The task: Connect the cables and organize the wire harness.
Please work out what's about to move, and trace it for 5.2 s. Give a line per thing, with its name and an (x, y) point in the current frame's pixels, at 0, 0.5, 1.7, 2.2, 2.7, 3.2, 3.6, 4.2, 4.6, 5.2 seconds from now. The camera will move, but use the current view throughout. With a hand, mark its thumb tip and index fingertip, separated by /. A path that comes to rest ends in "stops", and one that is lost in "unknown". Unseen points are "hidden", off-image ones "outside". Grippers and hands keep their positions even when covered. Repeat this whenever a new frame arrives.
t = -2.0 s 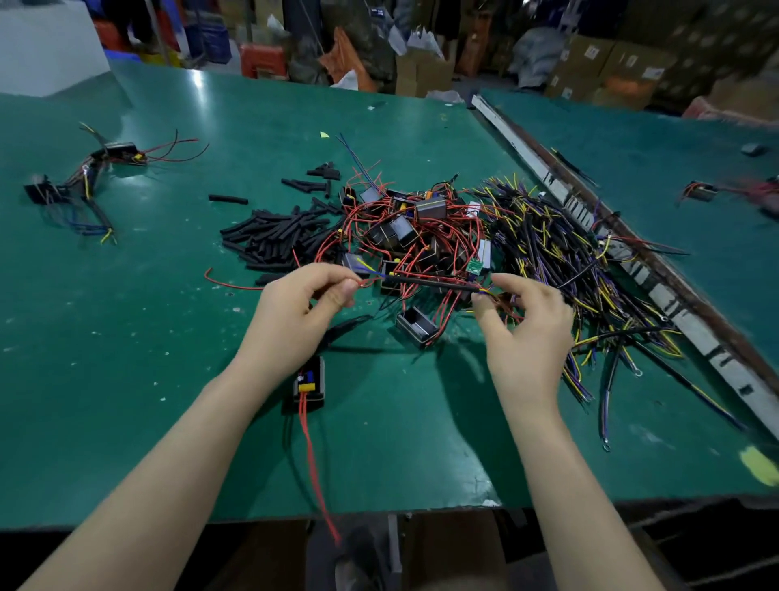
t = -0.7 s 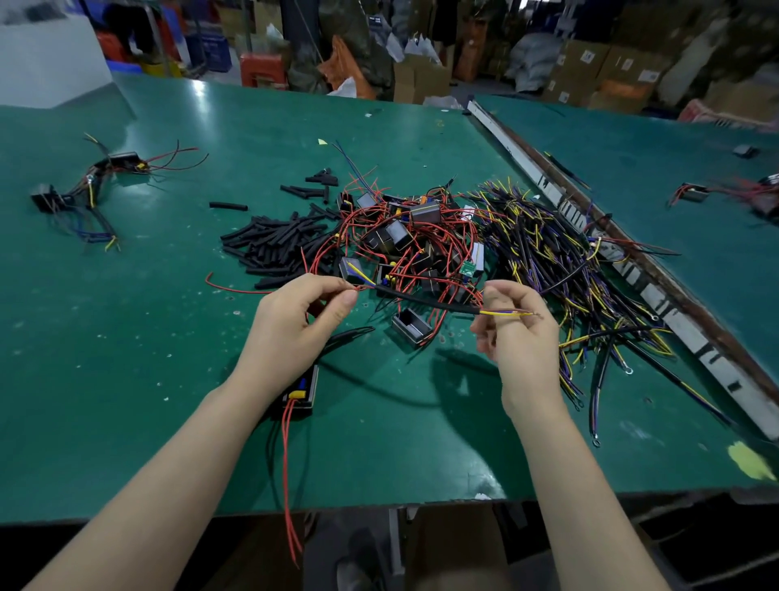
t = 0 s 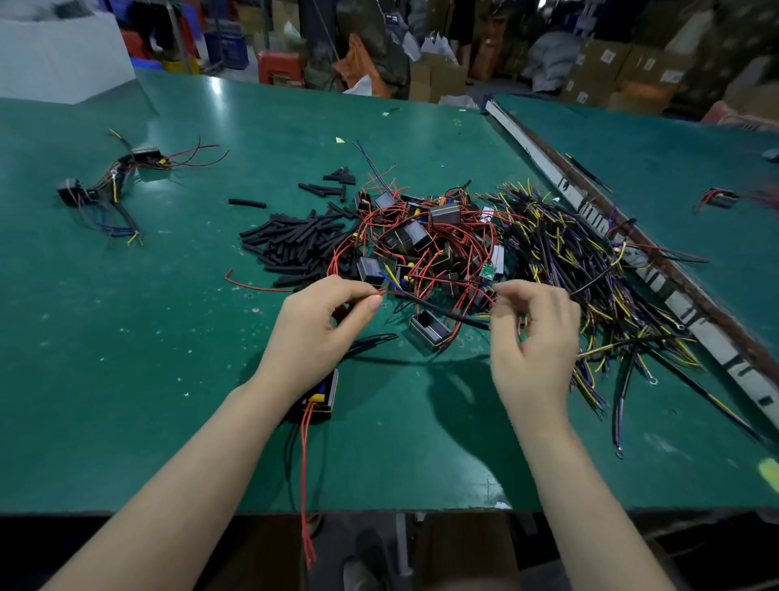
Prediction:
small driver module with red wires: (321, 394) (319, 394) (321, 395) (299, 404) (304, 402) (303, 397) (299, 394) (295, 398) (290, 396) (304, 397)
black sleeved cable with yellow and purple wires: (448, 313) (426, 326) (492, 349) (440, 334) (432, 333) (410, 328) (412, 315) (404, 343) (399, 337) (503, 367)
left hand: (373, 297)/(375, 296) (376, 302)/(380, 299) (382, 308)/(389, 314) (392, 330)/(387, 330) (390, 323)/(389, 320) (390, 330)/(391, 329) (378, 324)/(378, 323) (381, 333)/(380, 333) (381, 330)/(384, 339) (387, 314)/(377, 322)
right hand: (507, 301)/(499, 290) (400, 303)/(393, 294) (401, 304)/(402, 303) (408, 336)/(405, 342) (407, 328)/(398, 315) (405, 324)/(417, 340) (395, 316)/(396, 322) (392, 315)/(395, 316) (398, 332)/(414, 333) (409, 314)/(418, 324)

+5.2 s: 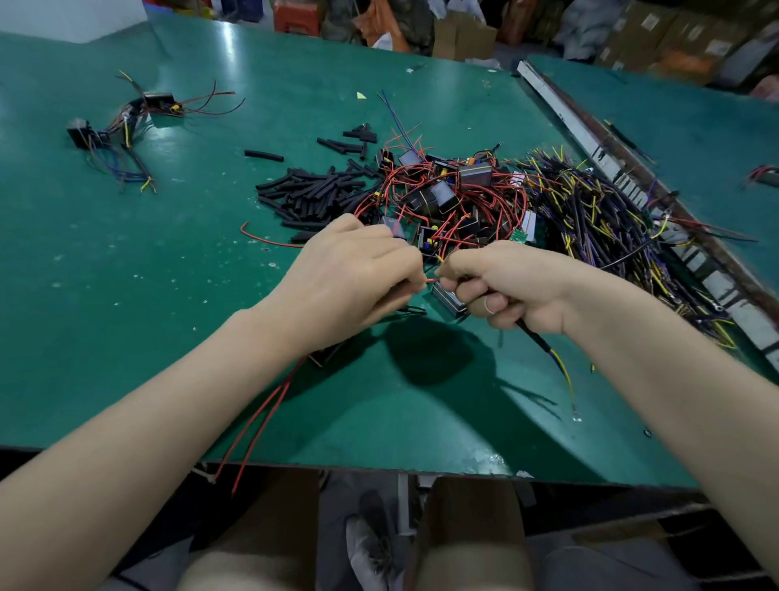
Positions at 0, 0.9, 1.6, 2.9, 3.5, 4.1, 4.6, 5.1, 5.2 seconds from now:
small driver module with red wires: (324, 353) (353, 325) (391, 335) (370, 318) (367, 334) (357, 338) stops
black sleeved cable with yellow and purple wires: (533, 335) (541, 237) (495, 249) (492, 199) (535, 202) (527, 202) stops
left hand: (414, 272)/(402, 280) (424, 239)/(412, 239) (429, 240)/(437, 254) (392, 231)/(390, 221) (406, 238)/(435, 252) (403, 237)/(429, 227) (409, 236)/(434, 241) stops
right hand: (435, 275)/(445, 286) (464, 184)/(465, 212) (515, 178)/(512, 165) (422, 236)/(417, 204) (453, 209)/(456, 197) (449, 222)/(451, 195) stops

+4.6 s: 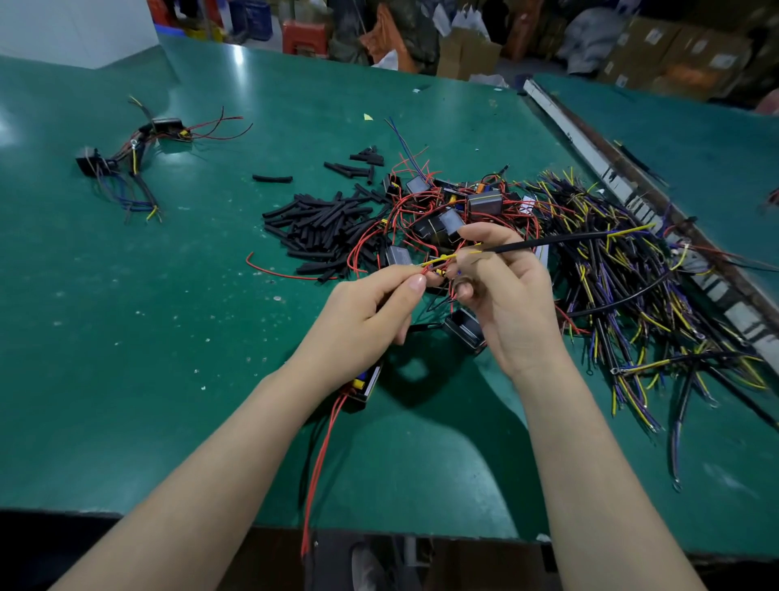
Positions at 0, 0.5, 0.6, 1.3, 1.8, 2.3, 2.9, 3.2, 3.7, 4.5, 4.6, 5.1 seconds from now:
black sleeved cable with yellow and purple wires: (545, 240) (546, 241) (545, 242) (554, 239) (528, 286) (522, 268) (547, 260) (554, 239) (538, 262) (529, 261) stops
left hand: (419, 276)/(445, 281) (418, 276)/(444, 286) (418, 278)/(443, 286) (420, 277)/(444, 288) (422, 287)/(433, 282) (410, 275)/(408, 290) (421, 266)/(434, 305) (422, 272)/(430, 291) (418, 275)/(430, 288) (412, 259)/(409, 266) (406, 250)/(414, 275) (411, 271)/(421, 273)
right hand: (461, 259)/(458, 236) (460, 257)/(462, 234) (458, 256)/(461, 235) (457, 262)/(464, 233) (444, 266)/(436, 242) (431, 267)/(426, 251) (426, 265)/(440, 252) (428, 264)/(457, 248) (442, 260)/(438, 243) (433, 259)/(427, 249) (430, 262)/(427, 251) (433, 268)/(437, 247)

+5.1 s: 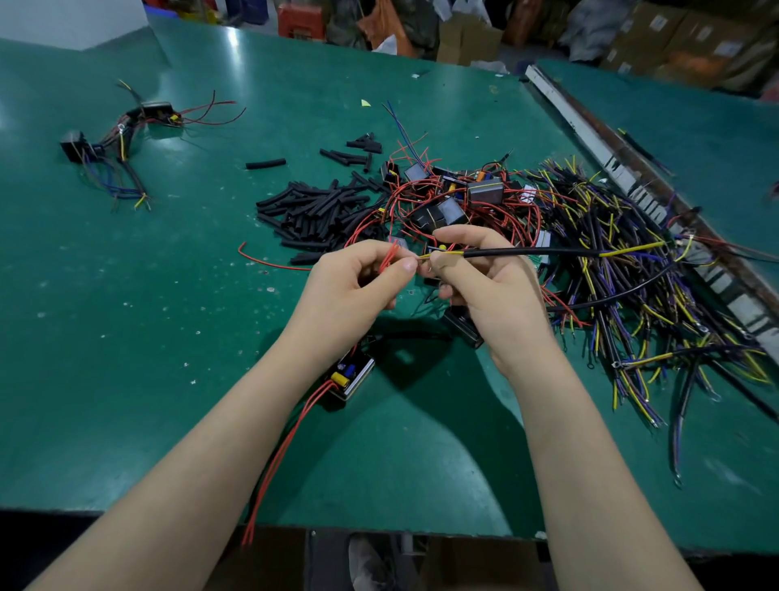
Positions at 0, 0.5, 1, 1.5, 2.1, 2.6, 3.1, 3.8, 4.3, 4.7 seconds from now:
black sleeved cable with yellow and purple wires: (531, 251) (520, 264) (519, 279) (516, 280) (520, 272) (527, 271) (552, 255) (566, 237) (555, 228) (550, 225)
left hand: (408, 262)/(418, 264) (408, 270)/(415, 276) (407, 264)/(416, 271) (400, 261)/(409, 267) (402, 271)/(404, 279) (413, 273)/(415, 284) (413, 265)/(436, 284) (421, 265)/(416, 279) (425, 268)/(427, 284) (429, 269)/(438, 285)
right hand: (431, 259)/(435, 237) (422, 270)/(425, 242) (429, 255)/(427, 235) (425, 260)/(424, 239) (429, 270)/(440, 227) (439, 256)/(439, 244) (452, 244)/(459, 228) (466, 255)/(476, 215) (467, 259)/(469, 216) (464, 254)/(466, 215)

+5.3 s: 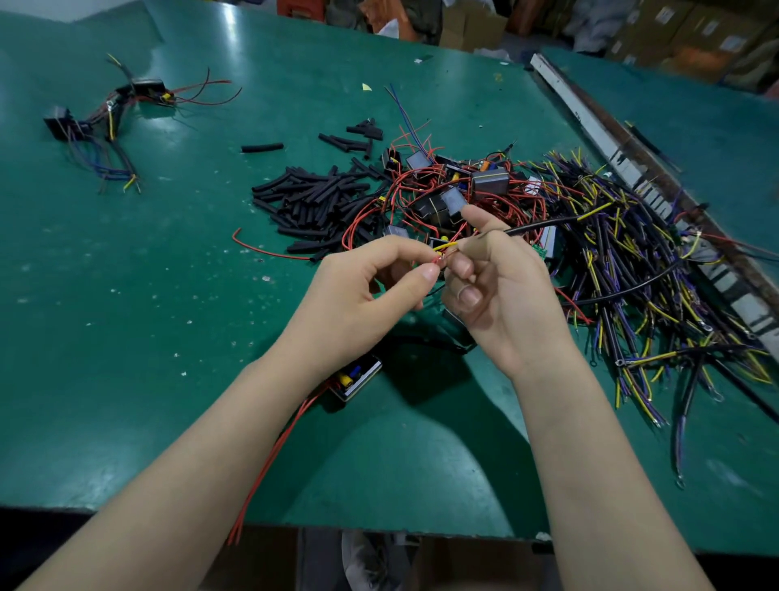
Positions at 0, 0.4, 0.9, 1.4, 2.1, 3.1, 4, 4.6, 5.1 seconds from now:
black sleeved cable with yellow and purple wires: (538, 224) (524, 238) (543, 223) (549, 210) (544, 208) (534, 220) (560, 201) (543, 180) (534, 129)
left hand: (433, 270)/(443, 265) (427, 257)/(436, 252) (433, 271)/(441, 264) (444, 279)/(438, 274) (442, 285)/(419, 280) (436, 279)/(442, 276) (441, 266)/(448, 272) (422, 252)/(429, 267) (420, 245)/(440, 265)
right hand: (459, 248)/(457, 211) (459, 246)/(459, 218) (463, 247)/(468, 211) (465, 243)/(477, 204) (461, 246)/(469, 204) (464, 245)/(472, 206) (453, 248)/(486, 183) (443, 239)/(451, 196) (432, 237)/(445, 180)

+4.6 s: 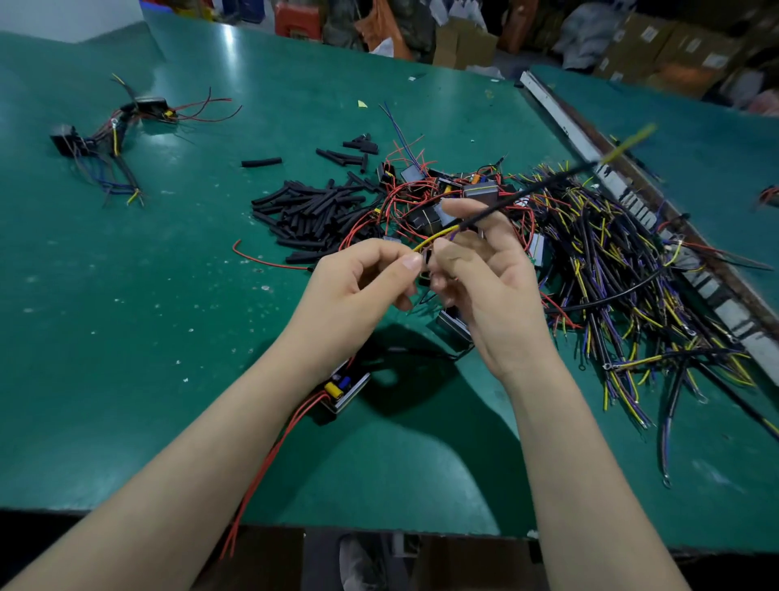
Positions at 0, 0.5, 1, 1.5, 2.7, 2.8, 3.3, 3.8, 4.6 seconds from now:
small driver module with red wires: (344, 388) (344, 384) (341, 384) (352, 371) (369, 380) (369, 380) (372, 379) (373, 381) (356, 394)
black sleeved cable with yellow and purple wires: (526, 191) (515, 145) (487, 151) (498, 162) (494, 202) (509, 216) (500, 205) (521, 214) (520, 225)
left hand: (414, 260)/(421, 273) (412, 253)/(431, 271) (416, 262)/(423, 272) (415, 263)/(427, 265) (418, 264)/(419, 273) (419, 263)/(422, 271) (413, 261)/(421, 266) (421, 271)/(434, 273) (417, 279)/(401, 291)
right hand: (434, 247)/(441, 207) (423, 245)/(435, 192) (422, 244)/(469, 215) (439, 234)/(462, 210) (426, 233)/(457, 205) (433, 230)/(460, 207) (418, 238)/(443, 203) (423, 246)/(458, 207) (410, 253)/(449, 218)

